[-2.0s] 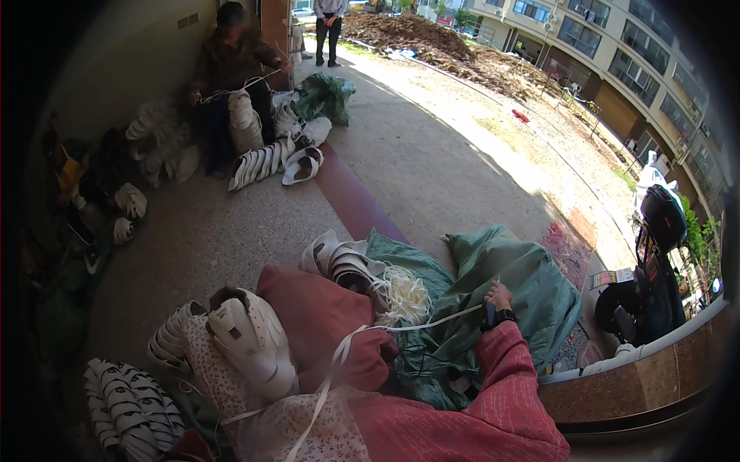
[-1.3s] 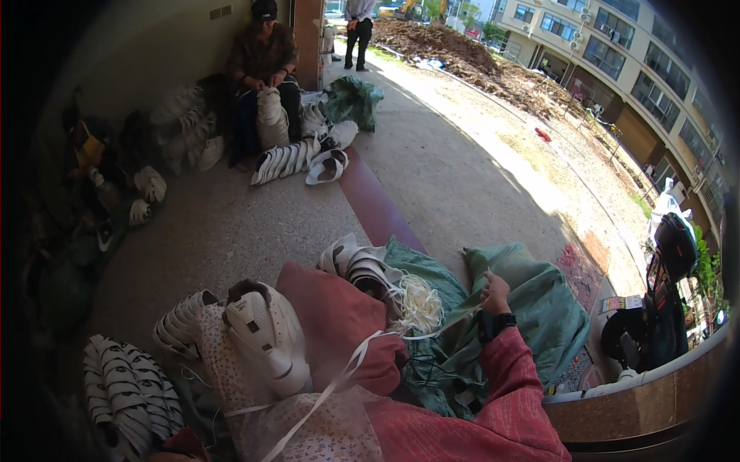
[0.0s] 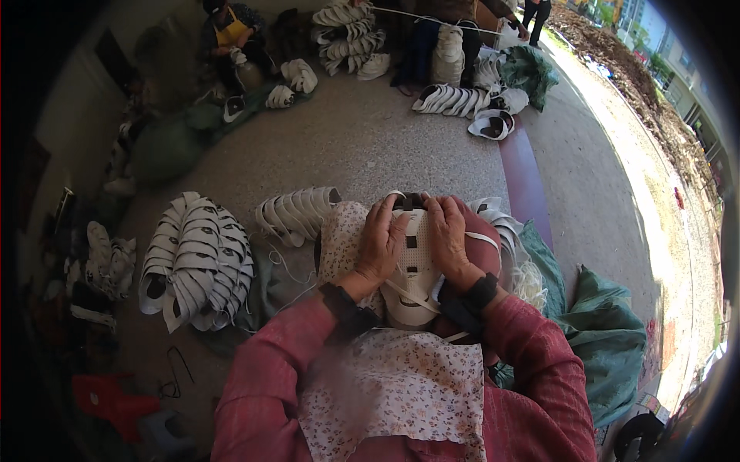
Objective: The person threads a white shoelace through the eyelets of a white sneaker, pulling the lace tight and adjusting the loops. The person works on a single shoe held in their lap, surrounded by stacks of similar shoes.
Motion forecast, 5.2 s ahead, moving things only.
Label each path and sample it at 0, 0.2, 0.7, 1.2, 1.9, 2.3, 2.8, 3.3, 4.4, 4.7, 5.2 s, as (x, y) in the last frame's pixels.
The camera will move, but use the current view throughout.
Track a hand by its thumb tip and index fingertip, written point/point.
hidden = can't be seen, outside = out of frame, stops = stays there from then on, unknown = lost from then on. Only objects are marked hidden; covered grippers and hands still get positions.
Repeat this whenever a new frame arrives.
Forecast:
white shoelace: (414, 298) (411, 297) (414, 304) (411, 308) (410, 286) (418, 286) (419, 286) (416, 281) (415, 268) (410, 263) (409, 263)
left hand: (405, 214)/(395, 193) (394, 210)/(394, 195) (427, 248)/(402, 195) (420, 256)/(405, 197) (298, 250)/(308, 240) (412, 282)/(418, 266) (412, 283)/(417, 269) (412, 285)/(417, 271) (401, 274)/(403, 268) (401, 277)/(407, 267) (398, 273)/(400, 268)
right hand: (432, 199)/(427, 202) (431, 199)/(427, 205) (443, 198)/(431, 201) (430, 197)/(423, 203) (486, 257)/(483, 252) (435, 279)/(436, 274) (434, 280)/(435, 275) (428, 283)/(428, 278) (429, 280)/(431, 267) (420, 281)/(420, 268) (424, 276)/(420, 266)

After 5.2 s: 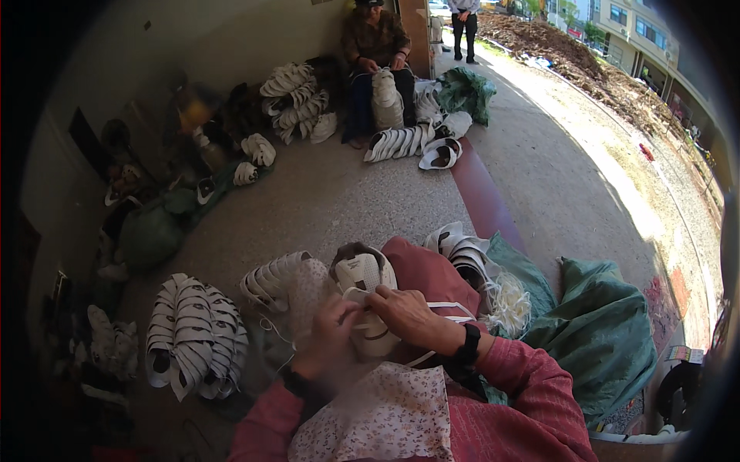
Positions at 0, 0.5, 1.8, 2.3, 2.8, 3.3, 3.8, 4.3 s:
white shoelace: (362, 304) (358, 320) (374, 308) (364, 313) (378, 313) stops
left hand: (355, 314)/(355, 309) (193, 340)/(190, 340) (140, 382)/(138, 379) (209, 328)/(213, 322) (374, 313)/(376, 298) (377, 318)/(380, 302) (378, 318)/(379, 304) (374, 303)/(374, 298)
right hand: (378, 312)/(372, 304) (404, 327)/(414, 330) (578, 277)/(576, 270) (505, 251)/(502, 248) (393, 314)/(397, 313) (392, 311)/(394, 312) (393, 309)/(379, 292) (392, 305)/(382, 295)

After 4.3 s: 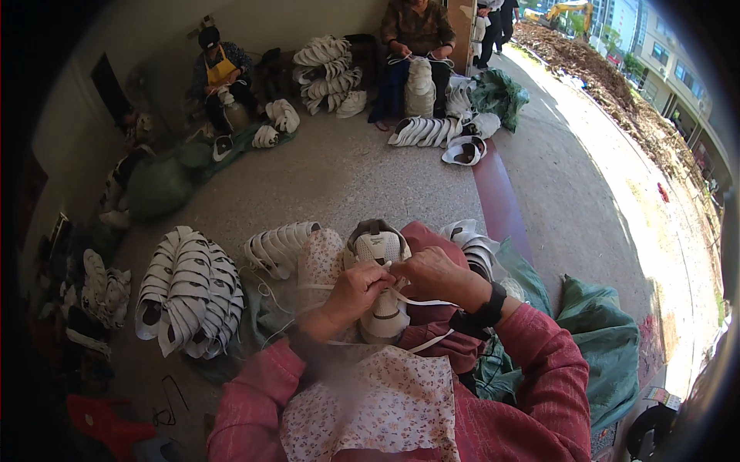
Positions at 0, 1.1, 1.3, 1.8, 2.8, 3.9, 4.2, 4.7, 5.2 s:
white sneaker upper: (380, 277) (380, 276) (383, 279) (383, 278) (377, 280) (380, 281) (381, 280) (375, 288) (375, 291)
white shoelace: (397, 293) (397, 298) (399, 295) (397, 294) (375, 289) (387, 290) (389, 289) (389, 293) (380, 291)
left hand: (390, 282)/(391, 278) (389, 284)/(391, 274) (392, 285)/(396, 271) (390, 284)/(390, 275) (343, 283)/(346, 283) (365, 293)/(362, 299) (369, 292)/(362, 286) (369, 294)/(367, 277) (366, 292)/(359, 282)
right hand: (406, 288)/(399, 276) (405, 292)/(393, 274) (409, 291)/(393, 271) (405, 287)/(401, 277) (397, 276)/(398, 277) (466, 279)/(454, 274) (470, 272)/(459, 268) (385, 275)/(383, 271) (373, 282)/(371, 278)

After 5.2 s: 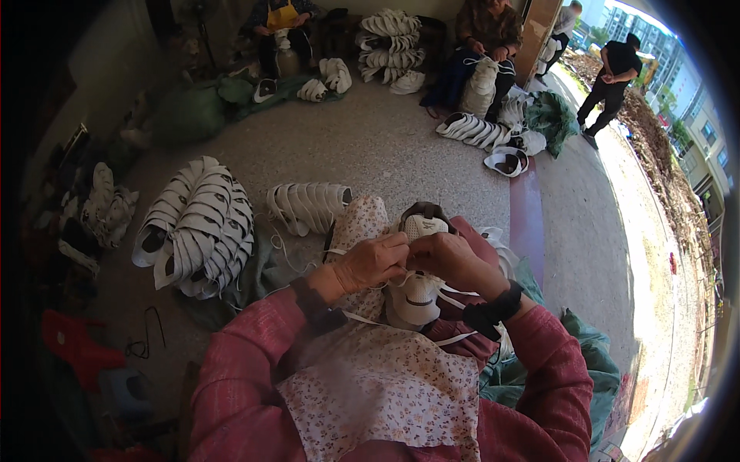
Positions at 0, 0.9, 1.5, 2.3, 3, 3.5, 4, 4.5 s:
white sneaker upper: (416, 275) (422, 265) (429, 271) (429, 271) (421, 259) (420, 258) (417, 265) (415, 264)
white shoelace: (419, 276) (446, 255) (442, 253) (446, 258) (425, 250) (486, 239) (482, 236) (476, 232)
left hand: (405, 273)/(401, 262) (417, 265)/(406, 260) (458, 188)/(470, 171) (445, 218)/(455, 235) (428, 335)/(437, 315) (432, 345)/(422, 321) (403, 275)/(405, 270) (401, 277)/(404, 272)
right hand: (414, 265)/(412, 260) (590, 105)/(592, 99) (473, 190)/(471, 185) (458, 215)/(451, 201) (529, 153)/(520, 170) (647, 37)/(641, 39) unknown

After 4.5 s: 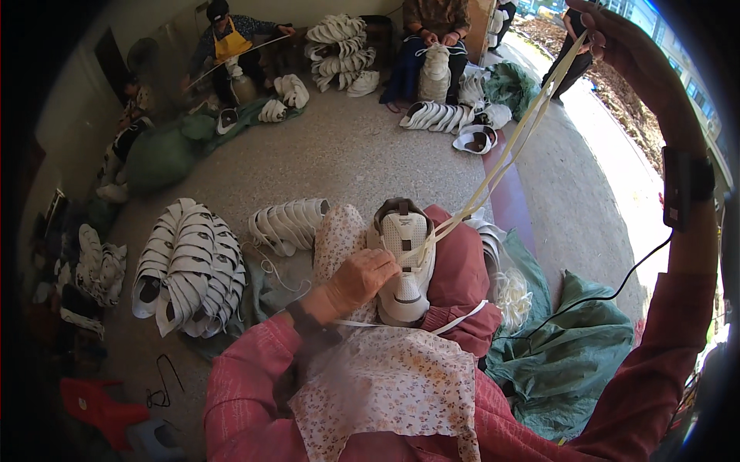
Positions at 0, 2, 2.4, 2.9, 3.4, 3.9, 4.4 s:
white sneaker upper: (404, 261) (410, 256) (406, 253) (415, 264) stops
white shoelace: (457, 219) (460, 218) (457, 225) (471, 224) (436, 264) (396, 266) (426, 270)
left hand: (394, 276)/(395, 270) (419, 323)/(427, 310) (426, 325)/(420, 315) (407, 251)/(406, 238) (346, 207)/(355, 220) (238, 258)/(247, 263) (422, 256)/(425, 251)

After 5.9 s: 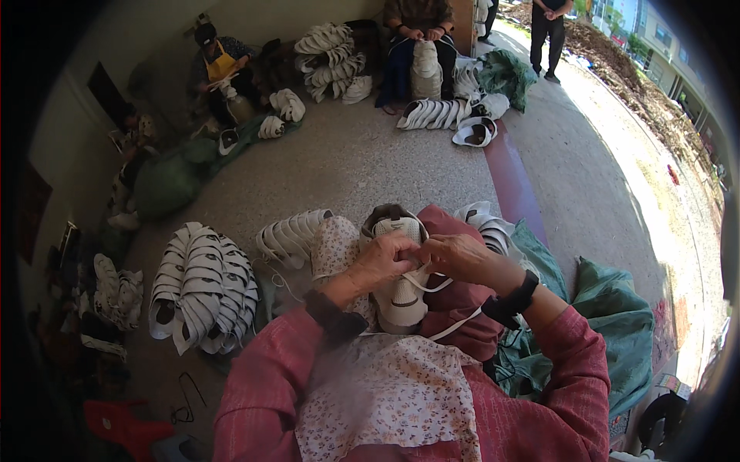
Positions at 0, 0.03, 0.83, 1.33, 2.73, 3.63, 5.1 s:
white shoelace: (416, 281) (417, 280) (376, 261) (394, 264) (393, 265) (404, 263) (400, 267)
left hand: (417, 266)/(420, 253) (418, 266)/(421, 253) (183, 230)/(179, 227) (374, 260)/(367, 245) (400, 247)/(386, 240) (396, 266)/(380, 258) (409, 255)/(393, 250)
right hand: (430, 271)/(428, 259) (430, 270)/(428, 258) (422, 261)/(422, 254) (434, 282)/(430, 274) (416, 282)/(410, 277) (426, 269)/(428, 266) (433, 268)/(422, 253)

